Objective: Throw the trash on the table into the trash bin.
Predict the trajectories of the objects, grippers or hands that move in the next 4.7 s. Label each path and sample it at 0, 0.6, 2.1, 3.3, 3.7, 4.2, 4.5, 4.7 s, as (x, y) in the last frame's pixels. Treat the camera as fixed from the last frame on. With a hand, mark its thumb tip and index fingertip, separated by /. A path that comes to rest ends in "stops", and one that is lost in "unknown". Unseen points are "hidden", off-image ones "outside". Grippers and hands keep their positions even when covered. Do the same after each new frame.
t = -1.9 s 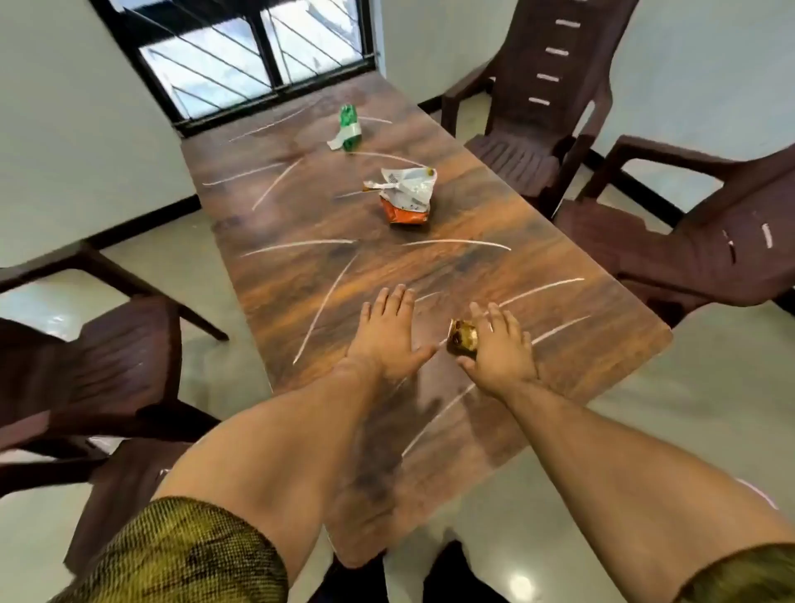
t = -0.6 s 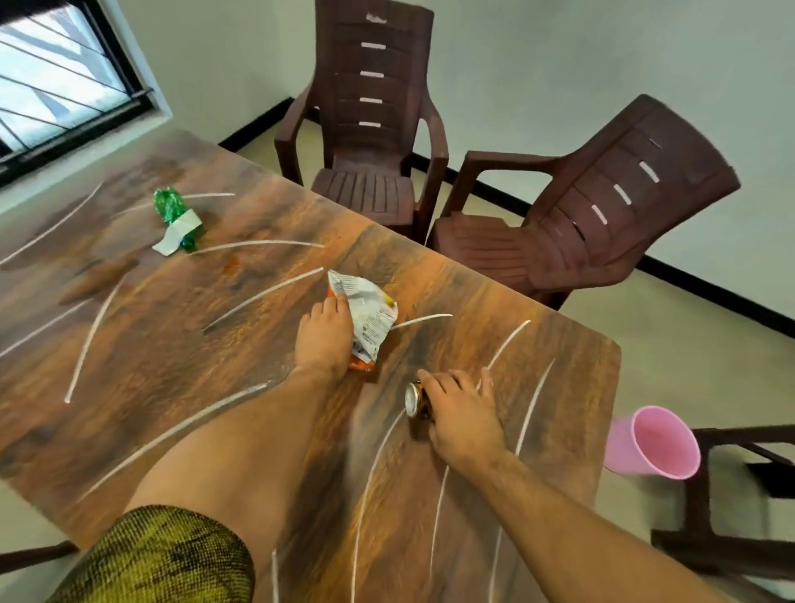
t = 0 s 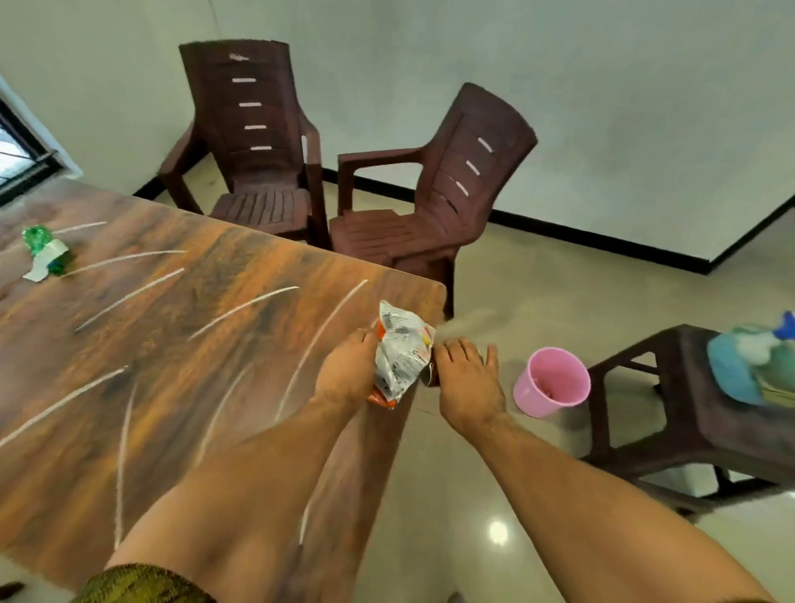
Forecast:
gold drink can: (432, 372) (585, 353) (567, 345) hidden hidden hidden hidden hidden
silver and orange snack bag: (401, 353) (560, 337) (577, 375) (541, 380) stops
left hand: (386, 364)/(376, 343) (547, 343)/(537, 329) (576, 365)/(567, 354) (581, 341)/(564, 323) (520, 366)/(493, 340) (273, 595)/(237, 555) (156, 581)/(126, 542) (111, 551)/(86, 513)
right hand: (450, 385)/(437, 339) (602, 371)/(588, 331) (578, 381)/(579, 375) (597, 336)/(588, 322) (539, 369)/(529, 340) (280, 567)/(279, 498) (202, 544)/(209, 484) (153, 512)/(170, 456)

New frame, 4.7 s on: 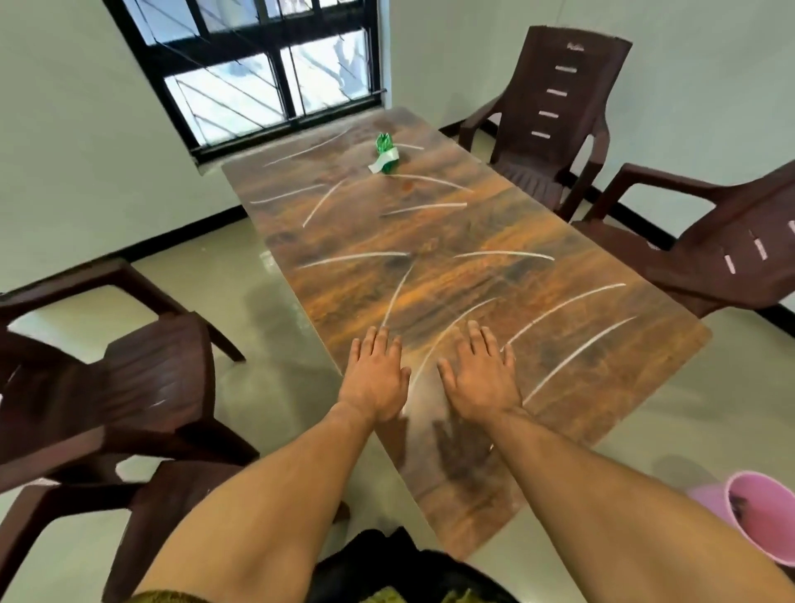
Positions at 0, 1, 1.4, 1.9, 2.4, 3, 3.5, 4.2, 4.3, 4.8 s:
crushed green plastic bottle: (385, 153) (385, 153) (384, 149) (397, 163) (508, 277) (670, 515) (721, 556) outside outside (746, 534)
left hand: (407, 364)/(396, 332) (405, 198)/(406, 182) (386, 164)/(389, 144) (390, 168)/(398, 169) (489, 288)/(504, 285) (650, 531)/(678, 526) (725, 590)/(757, 562) outside outside (765, 507)/(752, 477)
right hand: (443, 357)/(458, 329) (425, 220)/(441, 205) (383, 197)/(397, 193) (421, 255)/(433, 257) (506, 386)/(524, 389) (674, 563)/(699, 582) (738, 561)/(742, 558) outside outside (788, 528)/(787, 538)

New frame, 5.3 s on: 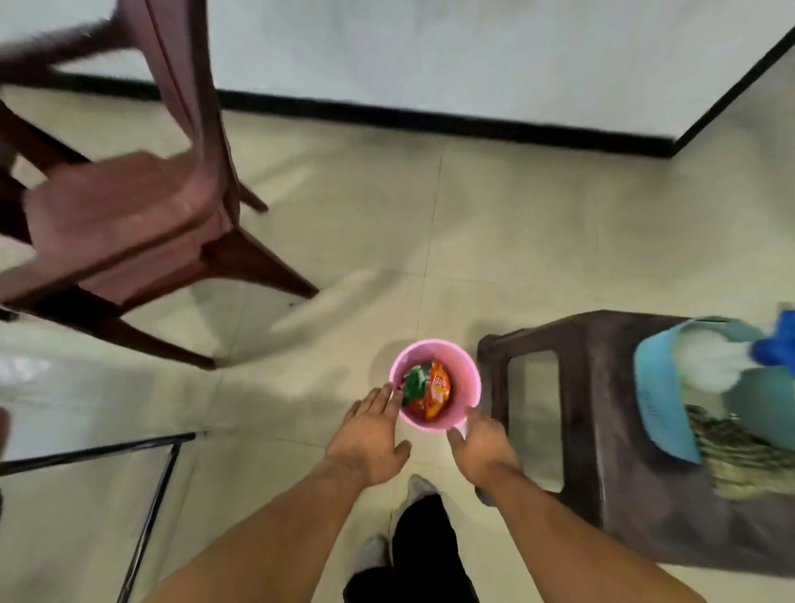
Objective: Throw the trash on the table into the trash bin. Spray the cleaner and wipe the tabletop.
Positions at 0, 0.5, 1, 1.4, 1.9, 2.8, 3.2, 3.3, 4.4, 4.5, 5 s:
spray bottle with blue nozzle: (727, 358) (727, 358) (727, 358) (736, 360) (732, 354) (471, 381) outside outside outside outside outside
green checked cloth: (742, 458) (742, 458) (742, 458) (731, 453) (788, 441) outside outside outside outside outside outside
left hand: (410, 434)/(396, 379) (633, 476)/(589, 371) outside/(784, 381) (783, 404)/(744, 353) (788, 364)/(761, 341) (570, 452)/(501, 406) outside unknown
right hand: (452, 425)/(463, 409) (672, 490)/(695, 388) outside/(792, 472) (765, 484)/(721, 445) outside outside/(667, 542) unknown

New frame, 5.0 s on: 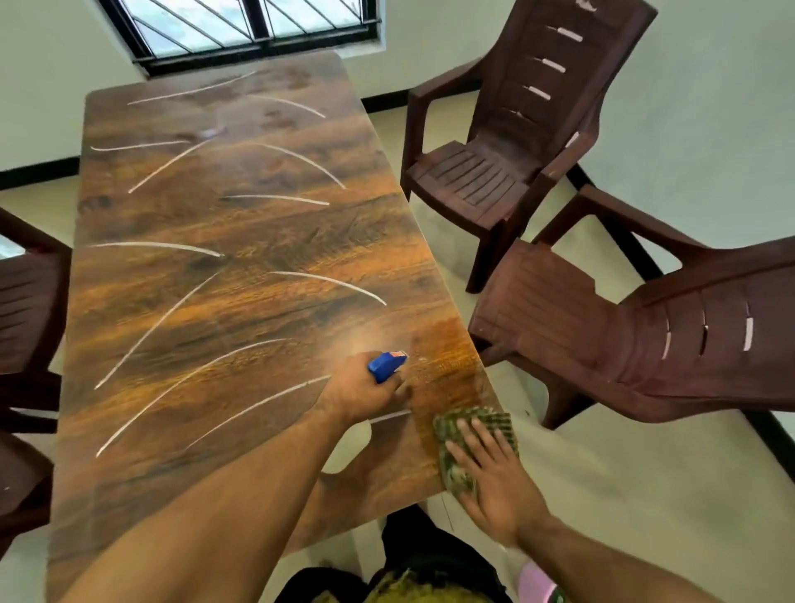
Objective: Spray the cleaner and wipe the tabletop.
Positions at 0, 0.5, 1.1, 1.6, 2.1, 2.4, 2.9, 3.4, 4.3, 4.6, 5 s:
spray bottle with blue nozzle: (364, 409) (333, 428) (293, 447) (277, 481) (215, 580) (182, 596) (140, 573) (136, 555) (108, 552) outside outside
green checked cloth: (473, 444) (476, 408) (376, 372) (401, 453) (360, 502) (383, 491) (311, 456) (270, 454) (228, 435) (249, 438) (177, 548)
left hand: (401, 374)/(391, 382) (371, 390)/(358, 398) (332, 402)/(319, 414) (323, 441)/(299, 451) (252, 572)/(224, 580) (215, 592)/(195, 596) (184, 544)/(158, 560) (184, 524)/(166, 538) (154, 509)/(135, 533) (91, 558)/(64, 595) outside
right hand: (456, 484)/(449, 440) (441, 432)/(456, 395) (342, 413)/(347, 371) (380, 488)/(380, 441) (308, 521)/(340, 476) (334, 497)/(373, 466) (262, 480)/(291, 435) (249, 498)/(252, 448) (197, 476)/(208, 429) (230, 478)/(231, 434) outside/(164, 552)

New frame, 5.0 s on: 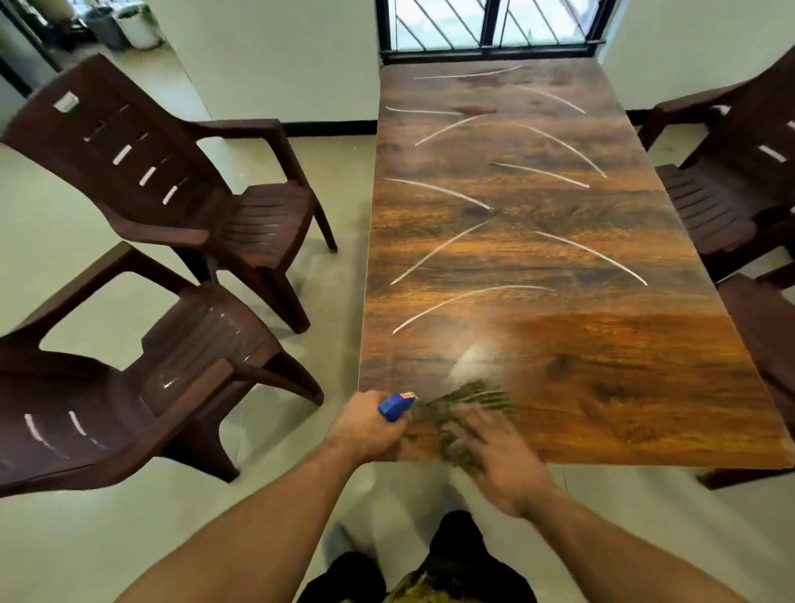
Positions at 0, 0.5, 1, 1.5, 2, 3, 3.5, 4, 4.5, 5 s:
spray bottle with blue nozzle: (388, 423) (340, 433) (338, 378) (341, 318) (342, 317) (387, 252) (396, 217) (440, 225) (506, 209) (552, 225)
green checked cloth: (470, 418) (414, 438) (408, 390) (389, 343) (379, 435) (421, 304) (397, 272) (461, 326) (540, 305) (563, 266)
left hand: (408, 413)/(395, 427) (354, 433)/(341, 443) (366, 372)/(361, 375) (364, 319)/(356, 320) (373, 325)/(367, 322) (404, 269)/(403, 264) (408, 234)/(409, 230) (459, 242)/(460, 237) (540, 232)/(533, 218) (592, 243)/(585, 238)
right hand: (461, 460)/(452, 419) (391, 474)/(399, 428) (364, 408)/(383, 380) (348, 358)/(366, 336) (343, 459)/(367, 429) (394, 291)/(422, 285) (382, 251)/(411, 260) (467, 297)/(476, 330) (530, 275)/(556, 300) (537, 253)/(560, 254)

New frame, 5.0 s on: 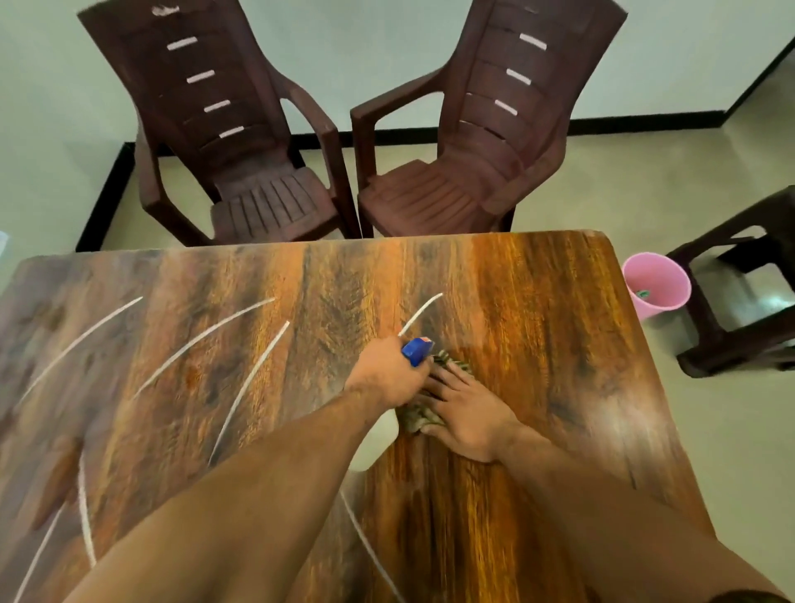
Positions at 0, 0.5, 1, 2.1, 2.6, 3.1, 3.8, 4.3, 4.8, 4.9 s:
spray bottle with blue nozzle: (390, 403) (385, 333) (357, 328) (264, 573) outside outside outside outside (196, 492) (200, 476)
green checked cloth: (437, 389) (421, 313) (450, 239) (364, 525) outside outside outside (259, 545) (254, 484) (299, 413)
left hand: (430, 358)/(416, 363) (419, 288)/(408, 293) (387, 287)/(376, 294) (318, 519)/(300, 522) outside outside outside (226, 549)/(208, 566) (238, 439)/(221, 453) (242, 422)/(220, 438)
right hand: (421, 423)/(409, 385) (411, 343)/(396, 317) (423, 249)/(440, 231) (349, 566)/(351, 507) outside outside outside outside/(233, 547) (241, 534)/(242, 490) (290, 445)/(290, 403)

